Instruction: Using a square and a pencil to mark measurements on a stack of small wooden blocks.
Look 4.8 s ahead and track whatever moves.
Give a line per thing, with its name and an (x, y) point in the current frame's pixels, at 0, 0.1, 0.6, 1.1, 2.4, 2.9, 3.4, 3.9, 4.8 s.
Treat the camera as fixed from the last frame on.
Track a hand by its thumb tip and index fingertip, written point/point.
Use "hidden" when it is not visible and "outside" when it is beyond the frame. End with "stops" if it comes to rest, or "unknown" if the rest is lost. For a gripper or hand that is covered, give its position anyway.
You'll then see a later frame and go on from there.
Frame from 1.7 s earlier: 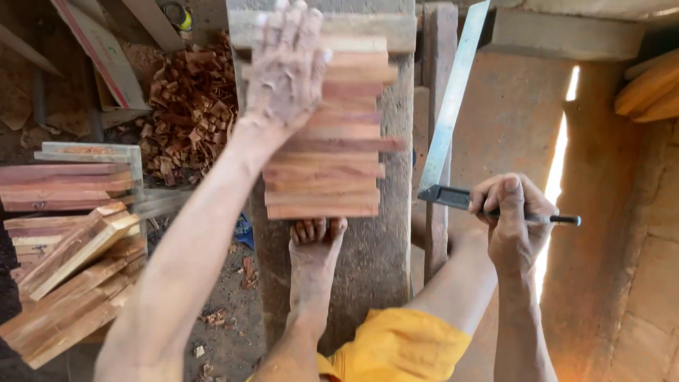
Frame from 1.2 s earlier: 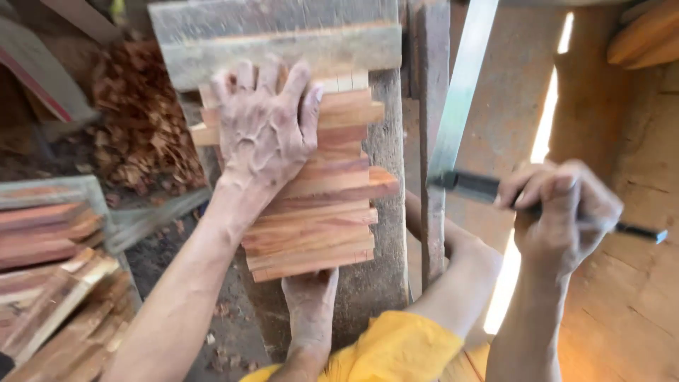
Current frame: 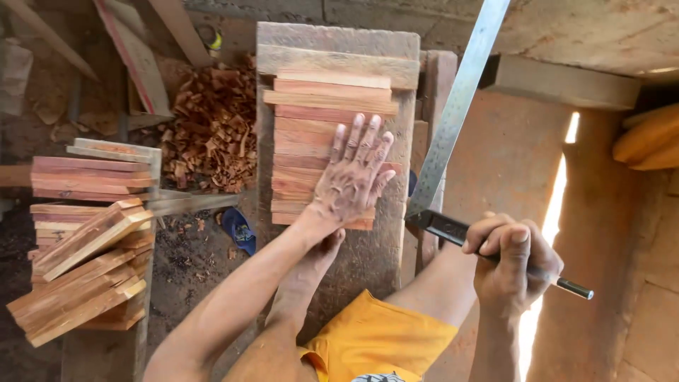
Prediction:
steel try square with black handle: (450, 127) (431, 125) (349, 124) (394, 176) (410, 179) (313, 139) (313, 136) (314, 134) (312, 127)
pen with black cap: (539, 275) (526, 266) (414, 235) (444, 208) (386, 226) (357, 232) (365, 234) (369, 236) (370, 237)
left hand: (392, 172)/(389, 131) (380, 188)/(378, 168) (342, 219)/(358, 220) (331, 173)/(341, 179) (339, 242)/(348, 236) (326, 213)/(341, 215) stops
right hand: (523, 232)/(488, 251) (506, 231)/(474, 250) (395, 212)/(393, 206) (411, 199)/(420, 173) (390, 200)/(372, 183) (343, 229)/(340, 202) (343, 227)/(339, 207) (345, 227)/(341, 206) (350, 230)/(344, 207)

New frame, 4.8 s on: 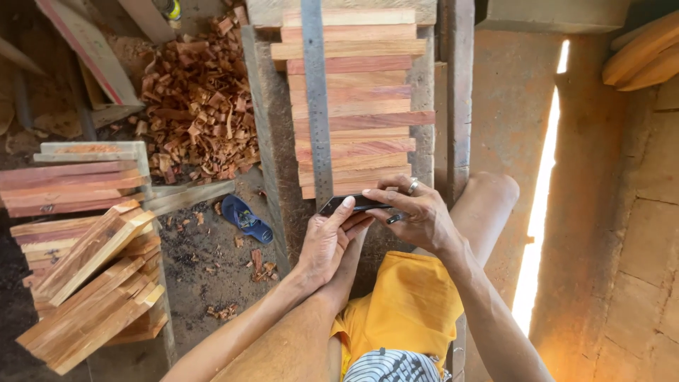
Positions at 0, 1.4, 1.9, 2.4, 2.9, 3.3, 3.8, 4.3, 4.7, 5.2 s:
steel try square with black handle: (317, 111) (365, 103) (389, 109) (419, 19) outside outside outside outside outside outside
pen with black cap: (401, 216) (402, 207) (425, 136) (464, 15) outside outside outside outside outside outside
left hand: (346, 201)/(362, 201) (342, 213)/(364, 196) (366, 216)/(381, 195) (309, 104)/(295, 72) (386, 72)/(349, 16) stops
right hand: (377, 213)/(369, 191) (375, 202)/(370, 198) (411, 201)/(393, 188) (469, 2)/(451, 6) outside outside outside outside outside outside

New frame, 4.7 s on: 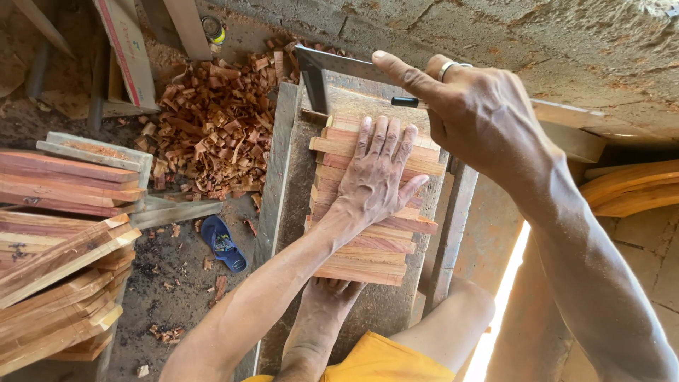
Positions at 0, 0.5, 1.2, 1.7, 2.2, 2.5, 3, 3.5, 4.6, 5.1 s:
steel try square with black handle: (414, 77) (424, 76) (632, 207) (618, 243) (482, 285) (419, 268) (371, 209) (354, 197) (336, 195) (336, 192)
pen with black cap: (416, 103) (442, 105) outside (666, 270) (474, 290) (405, 275) (490, 194) (421, 140) (409, 117) (410, 111)
left hand: (425, 179)/(406, 124) (424, 180)/(408, 124) (429, 185)/(419, 129) (416, 208)/(409, 153) (366, 338)/(370, 304) (346, 328)/(360, 321) (342, 299)/(345, 291) (350, 294)/(356, 284) (340, 275)/(355, 278) (339, 274)/(356, 278)
right hand: (442, 87)/(379, 53) (456, 90)/(406, 53) (666, 215)/(647, 187) (657, 247)/(643, 223) (493, 272)/(456, 250) (424, 270)/(401, 259) (476, 177)/(459, 164) (424, 146)/(418, 117) (408, 114)/(413, 130) (410, 112)/(406, 125)

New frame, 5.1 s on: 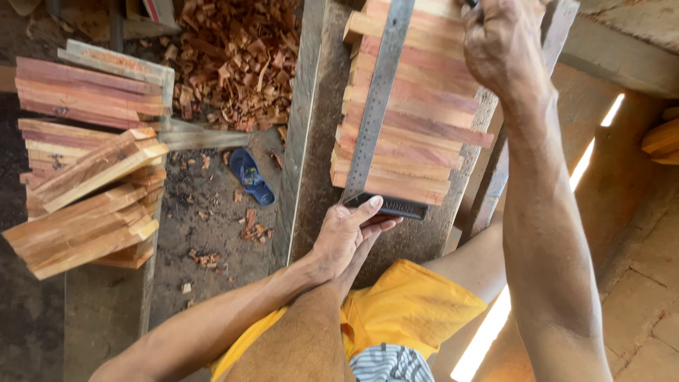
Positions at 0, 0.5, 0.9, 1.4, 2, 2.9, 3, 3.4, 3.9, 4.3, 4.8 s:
steel try square with black handle: (376, 108) (376, 99) (375, 103) (256, 30) outside (388, 105) (385, 105) (381, 104) (379, 103) (380, 105) (381, 109)
pen with black cap: (472, 4) (466, 5) (465, 4) (468, 13) (470, 20) outside outside (491, 2) (488, 2) (484, 10) (485, 14)
left hand: (375, 200)/(392, 207) (375, 200)/(390, 211) (373, 200)/(389, 205) (317, 126)/(327, 119) outside (387, 206)/(396, 211) (384, 206)/(394, 212) stops
right hand: (473, 4)/(465, 25) (477, 11)/(458, 0) (475, 10)/(454, 1) (478, 23)/(461, 12) (476, 25)/(463, 11) (491, 16)/outside (488, 12)/outside (491, 14)/outside (483, 15)/(462, 4) (485, 14)/(460, 6) (483, 19)/(461, 7)

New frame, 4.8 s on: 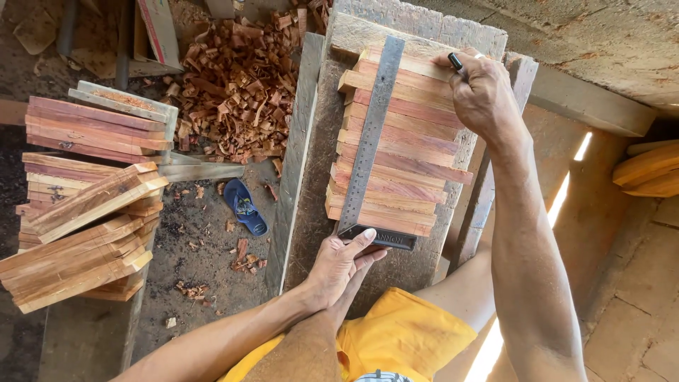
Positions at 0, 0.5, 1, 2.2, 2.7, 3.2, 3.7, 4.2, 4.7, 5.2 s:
steel try square with black handle: (368, 143) outside outside (380, 134) (371, 134) (370, 133) (370, 134) (368, 134) (367, 135) (368, 141)
pen with black cap: (457, 65) (455, 68) (456, 71) (459, 56) (460, 55) (462, 51) (463, 52) (462, 53) (465, 54) hidden
left hand: (369, 232)/(381, 236) (304, 68)/(315, 69) (322, 39)/(328, 44) (374, 227)/(384, 233) stops
right hand: (455, 69)/(437, 58) (460, 71)/(439, 62) (457, 74)/(440, 64) (459, 59)/(436, 58) (461, 60)/(439, 50) (463, 60)/(441, 57) (460, 59)/(439, 49) (459, 62)/(440, 54) (465, 59)/(458, 79) (467, 55)/(460, 77)

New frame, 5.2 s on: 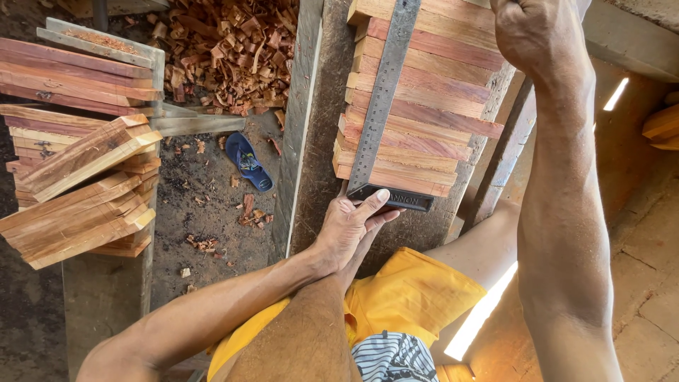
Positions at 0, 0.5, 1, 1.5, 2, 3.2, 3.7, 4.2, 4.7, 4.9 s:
pen with black cap: hidden hidden hidden outside hidden hidden outside (507, 2) outside outside
right hand: outside/(496, 16) outside/(500, 28) (524, 4)/(507, 34) outside/(486, 6) (503, 0)/(500, 38) outside/(522, 26) outside outside unknown

